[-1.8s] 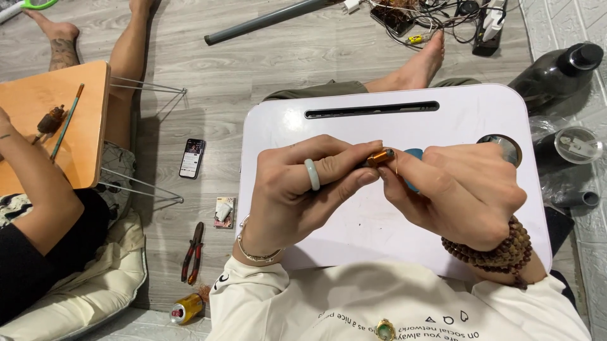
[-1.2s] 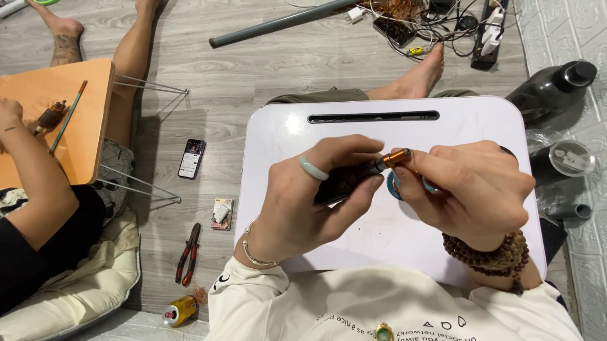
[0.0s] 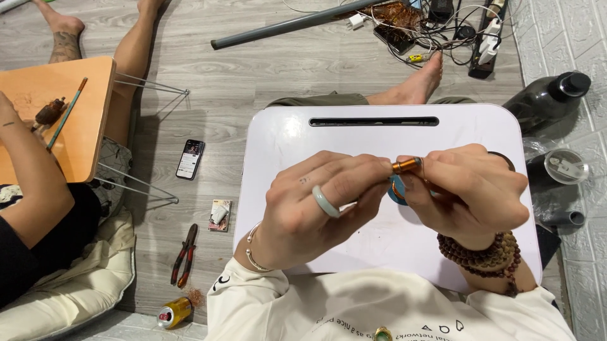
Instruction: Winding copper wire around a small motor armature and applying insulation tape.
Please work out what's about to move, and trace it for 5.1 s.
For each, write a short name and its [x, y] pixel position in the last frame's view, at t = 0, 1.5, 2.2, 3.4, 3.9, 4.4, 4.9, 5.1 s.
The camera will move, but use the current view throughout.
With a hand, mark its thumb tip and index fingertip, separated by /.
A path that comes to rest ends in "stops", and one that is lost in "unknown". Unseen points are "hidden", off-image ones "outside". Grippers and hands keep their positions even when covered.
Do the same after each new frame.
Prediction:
small motor armature with copper winding: [398, 168] [377, 184] [396, 197] [374, 157] [374, 163] [377, 157] stops
left hand: [383, 187]/[387, 168] [363, 191]/[378, 174] [376, 205]/[390, 187] [380, 171]/[389, 149] [384, 181]/[392, 152] [374, 170]/[389, 147] [377, 166]/[386, 142] [381, 167]/[389, 142]
right hand: [401, 171]/[420, 179] [390, 173]/[390, 165] [394, 179]/[394, 174] [398, 154]/[412, 159] [401, 161]/[412, 162] [405, 165]/[408, 149] [403, 148]/[412, 140] [394, 155]/[404, 152]

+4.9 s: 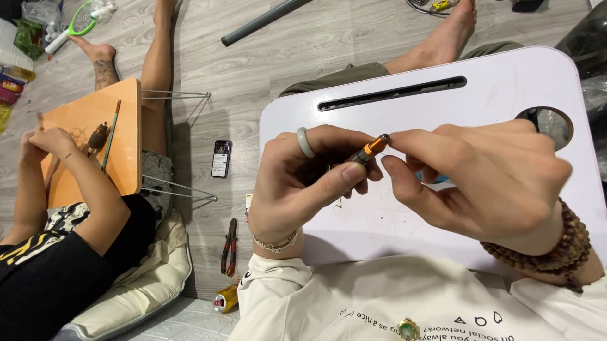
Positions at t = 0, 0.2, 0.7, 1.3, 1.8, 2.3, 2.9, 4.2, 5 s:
small motor armature with copper winding: [358, 159] [359, 160] [356, 166] [352, 174] [351, 175] [358, 169] [363, 176] [376, 158] [384, 146]
left hand: [360, 174]/[370, 145] [366, 175]/[373, 145] [372, 184]/[377, 149] [374, 186]/[377, 150] [374, 186]/[374, 153] [368, 173]/[368, 148] [365, 187]/[364, 167] [383, 159]/[375, 149] [379, 160]/[369, 146]
right hand: [391, 148]/[396, 141] [386, 155]/[388, 156] [383, 170]/[397, 160] [386, 172]/[396, 169] [394, 175]/[398, 170] [385, 172]/[388, 146] [387, 180]/[397, 158] [387, 162]/[404, 148] [390, 159]/[406, 148]

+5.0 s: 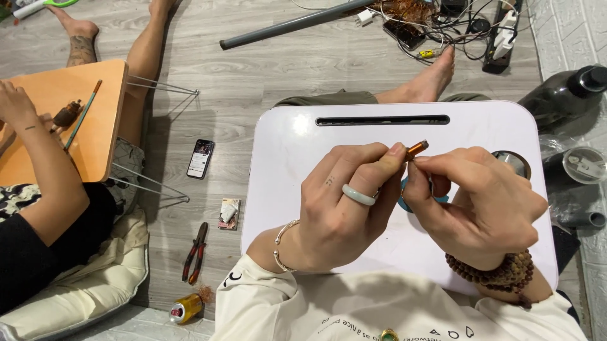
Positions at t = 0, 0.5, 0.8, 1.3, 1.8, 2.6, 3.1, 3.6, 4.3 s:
small motor armature with copper winding: [410, 153] [414, 189] [432, 202] [427, 221] [430, 224] [428, 225] [427, 222] [422, 219] [406, 179]
left hand: [399, 167]/[401, 151] [405, 197]/[410, 183] [411, 211]/[422, 195] [410, 222]/[413, 214] [408, 230]/[418, 217] [410, 229]/[414, 218] [407, 226]/[414, 215] [404, 222]/[409, 214] [390, 183]/[392, 171]
right hand: [406, 168]/[424, 159] [428, 176]/[404, 162] [424, 193]/[426, 191] [425, 213]/[427, 203] [431, 220]/[433, 210] [430, 224]/[429, 212] [433, 219]/[435, 209] [427, 211]/[429, 209] [415, 198]/[412, 185]

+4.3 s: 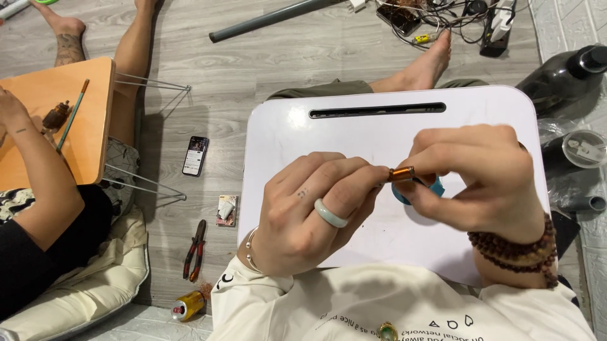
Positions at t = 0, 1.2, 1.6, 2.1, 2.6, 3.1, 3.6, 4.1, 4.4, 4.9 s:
small motor armature with copper winding: [396, 175] [379, 163] [388, 161] [396, 161] [399, 159] [401, 159] [393, 149] [370, 161] [373, 165] [374, 170]
left hand: [380, 180]/[380, 168] [393, 170]/[402, 143] [380, 169]/[418, 136] [392, 168]/[425, 144] [392, 167]/[427, 143] [393, 167]/[428, 143] [390, 159]/[422, 131] [392, 164]/[405, 144] [398, 169]/[410, 149] [398, 177]/[410, 156]
right hand: [406, 194]/[403, 181] [408, 168]/[401, 158] [410, 168]/[405, 161] [404, 162]/[415, 163] [405, 158]/[416, 163] [409, 154]/[420, 163] [409, 153]/[416, 148] [408, 165]/[427, 162] [404, 159]/[427, 160] [401, 176]/[423, 170]

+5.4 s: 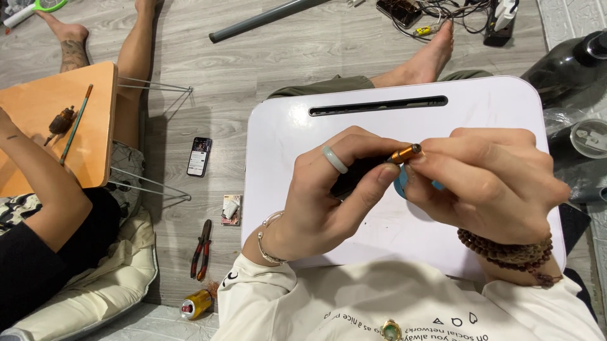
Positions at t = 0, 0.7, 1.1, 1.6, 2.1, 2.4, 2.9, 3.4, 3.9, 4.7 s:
small motor armature with copper winding: [368, 168] [398, 164] [402, 165] [405, 165] [370, 145] [358, 150] [362, 162] [362, 176] [367, 184] [407, 204]
left hand: [393, 175]/[403, 151] [395, 177]/[409, 145] [403, 175]/[407, 146] [401, 178]/[411, 150] [378, 158]/[385, 127] [375, 158]/[381, 126] [379, 169]/[380, 153] [386, 182]/[388, 169] [388, 192]/[386, 175] [394, 210]/[401, 194]
right hand: [400, 166]/[419, 164] [403, 175]/[426, 169] [406, 165]/[432, 160] [408, 176]/[435, 166] [410, 168]/[400, 163] [405, 170]/[400, 158] [411, 167]/[404, 163] [406, 168]/[399, 169] [408, 171]/[404, 175] [410, 187]/[406, 180]

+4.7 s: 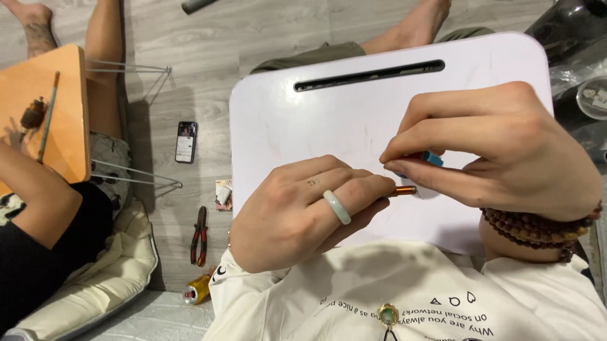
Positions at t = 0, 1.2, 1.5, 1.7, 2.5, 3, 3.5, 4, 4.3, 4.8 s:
small motor armature with copper winding: [398, 191] [357, 148] [355, 149] [347, 133] [344, 114] [346, 120] [352, 141] [368, 148] [379, 147] [389, 144]
left hand: [385, 198]/[390, 181] [377, 148]/[381, 135] [371, 156]/[380, 139] [362, 137]/[371, 121] [370, 118]/[374, 95] [363, 138]/[374, 94] [369, 145]/[367, 111] [378, 152]/[380, 119] [386, 152]/[382, 130] [390, 156]/[386, 134]
right hand: [402, 171]/[397, 163] [398, 131]/[406, 112] [411, 133]/[384, 93] [396, 135]/[391, 138] [396, 114]/[391, 114] [403, 116]/[396, 114] [405, 137]/[400, 130] [395, 137]/[409, 135] [388, 148]/[412, 139] [392, 149]/[414, 141]

